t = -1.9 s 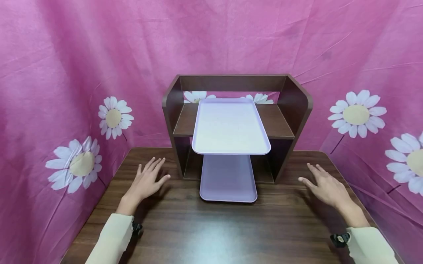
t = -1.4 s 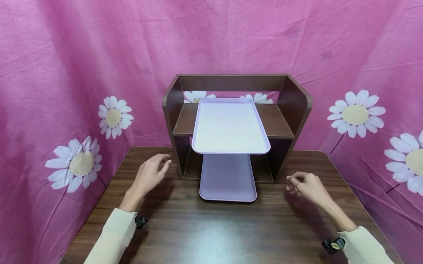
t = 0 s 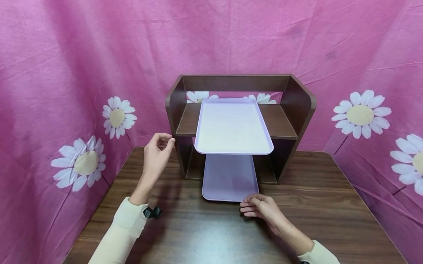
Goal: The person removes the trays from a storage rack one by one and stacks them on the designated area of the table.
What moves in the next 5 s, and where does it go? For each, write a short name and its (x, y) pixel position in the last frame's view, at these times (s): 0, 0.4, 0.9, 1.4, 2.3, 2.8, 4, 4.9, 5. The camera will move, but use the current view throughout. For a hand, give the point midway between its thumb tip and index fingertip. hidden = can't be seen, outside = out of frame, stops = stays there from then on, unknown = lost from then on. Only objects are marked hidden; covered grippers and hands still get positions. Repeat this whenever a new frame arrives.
lavender plastic tray: (230, 171) (230, 171) (230, 171) (235, 170) (237, 169) (236, 170) (240, 173) (240, 178) (240, 180)
left hand: (175, 139) (177, 133) (183, 129) stops
right hand: (251, 203) (245, 208) (245, 202) (250, 197) (257, 194) (261, 192) (278, 186) (285, 185) (286, 185)

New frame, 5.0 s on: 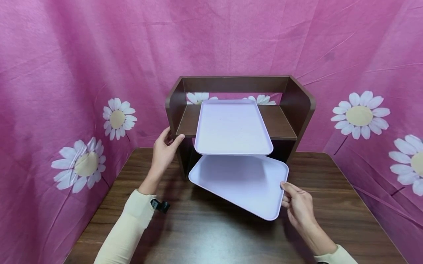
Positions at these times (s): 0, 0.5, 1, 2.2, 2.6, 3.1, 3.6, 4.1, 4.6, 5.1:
lavender plastic tray: (241, 180) (241, 184) (240, 187) (234, 209) (234, 216) (234, 219) (235, 217) stops
right hand: (286, 186) (290, 186) (291, 186) (284, 204) (284, 210) (280, 212) stops

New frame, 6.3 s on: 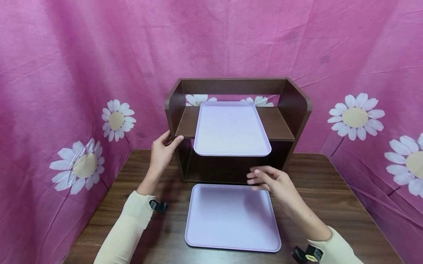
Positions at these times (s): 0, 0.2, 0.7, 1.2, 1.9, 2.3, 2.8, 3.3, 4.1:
lavender plastic tray: (230, 128) (230, 128) (230, 128) (232, 129) (243, 130) (244, 130) (245, 130) stops
right hand: (257, 172) (255, 165) (245, 155) (247, 149) (267, 147) (270, 148) (275, 148) (281, 146) (293, 144)

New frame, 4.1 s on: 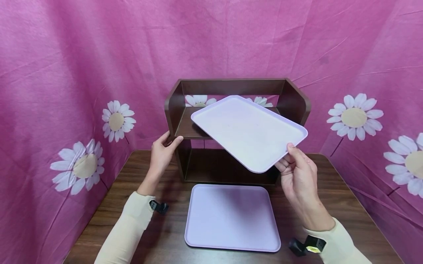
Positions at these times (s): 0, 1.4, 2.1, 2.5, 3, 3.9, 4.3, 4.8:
lavender plastic tray: (248, 131) (243, 141) (245, 152) (245, 161) (245, 173) (245, 188) (244, 194) (242, 198)
right hand: (292, 144) (304, 146) (310, 153) (309, 158) (307, 166) (305, 182) (301, 189) (298, 195)

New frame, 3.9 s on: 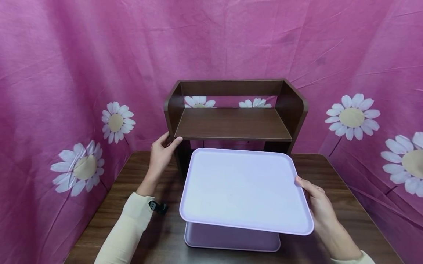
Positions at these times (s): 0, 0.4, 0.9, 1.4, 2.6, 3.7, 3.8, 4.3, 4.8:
lavender plastic tray: (244, 188) (243, 194) (241, 198) (240, 204) (237, 214) (234, 214) stops
right hand: (302, 182) (299, 188) (296, 195) (292, 201) (282, 207) (275, 207) stops

